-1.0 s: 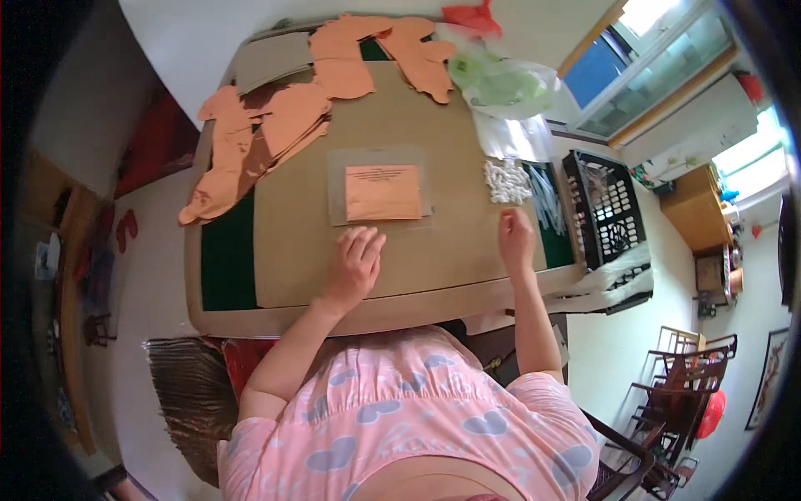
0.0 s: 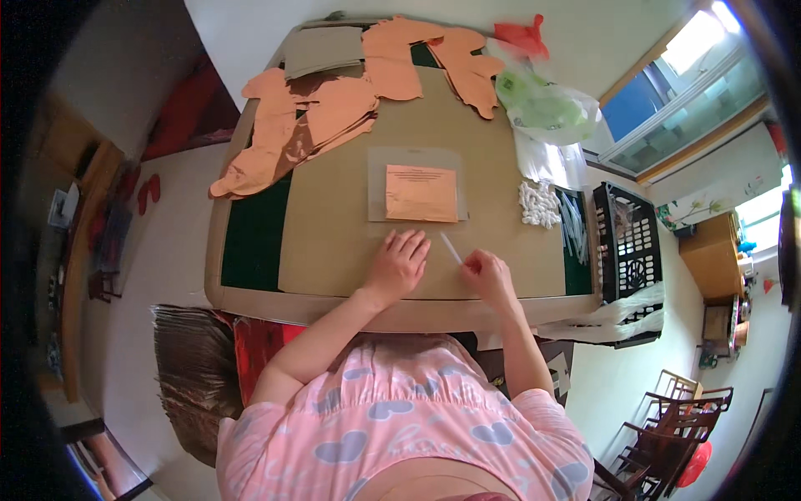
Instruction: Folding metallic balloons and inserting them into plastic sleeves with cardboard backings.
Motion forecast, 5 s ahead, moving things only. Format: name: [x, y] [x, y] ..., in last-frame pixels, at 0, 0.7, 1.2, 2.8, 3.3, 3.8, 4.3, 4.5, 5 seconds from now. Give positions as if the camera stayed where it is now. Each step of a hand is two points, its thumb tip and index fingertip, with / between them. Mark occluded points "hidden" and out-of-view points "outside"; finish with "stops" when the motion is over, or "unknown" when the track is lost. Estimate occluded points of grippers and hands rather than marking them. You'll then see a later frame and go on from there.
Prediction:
clear plastic sleeve with folded copper balloon: [419, 190] [419, 190] [419, 191] [413, 193] [418, 192] [416, 192] [416, 194] [435, 195] [434, 192]
thin translucent plastic straw: [452, 249] [396, 236] hidden hidden hidden hidden hidden hidden hidden
left hand: [422, 265]/[427, 244] [398, 271]/[399, 250] [397, 269]/[398, 250] [386, 235]/[390, 219] [440, 238]/[441, 230] [458, 236]/[456, 235] [430, 223]/[426, 227] [283, 198]/[283, 197] [187, 226]/[182, 222]
right hand: [464, 266]/[469, 265] [411, 235]/[413, 233] [413, 248]/[404, 236] [451, 233]/[444, 217] [466, 223]/[465, 228] [466, 223]/[462, 228] [469, 224]/[466, 231] [478, 232]/[478, 239] [484, 236]/[490, 226]

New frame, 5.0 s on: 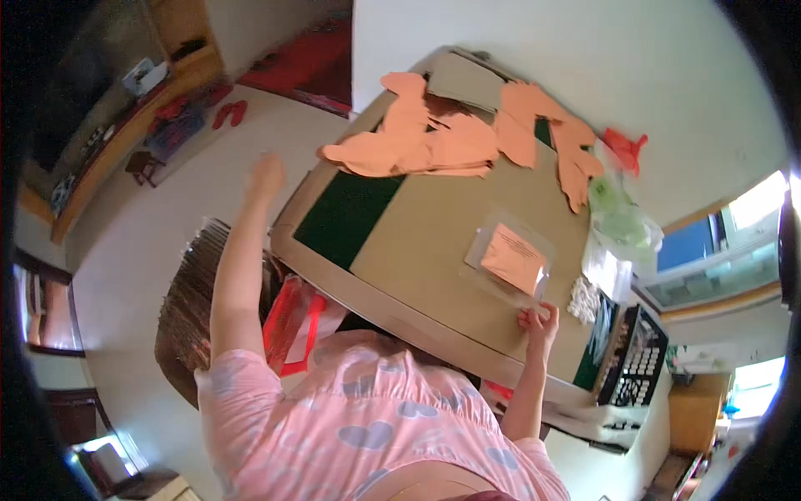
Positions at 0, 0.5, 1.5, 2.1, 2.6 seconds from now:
left hand: [292, 160]/[289, 153] [468, 289]/[480, 273] [468, 265]/[471, 260] [479, 279]/[488, 273] [488, 268]/[493, 253]
right hand: [534, 313]/[542, 308] [532, 317]/[536, 307] [533, 303]/[536, 302] [501, 302]/[504, 287] [527, 311]/[533, 296]

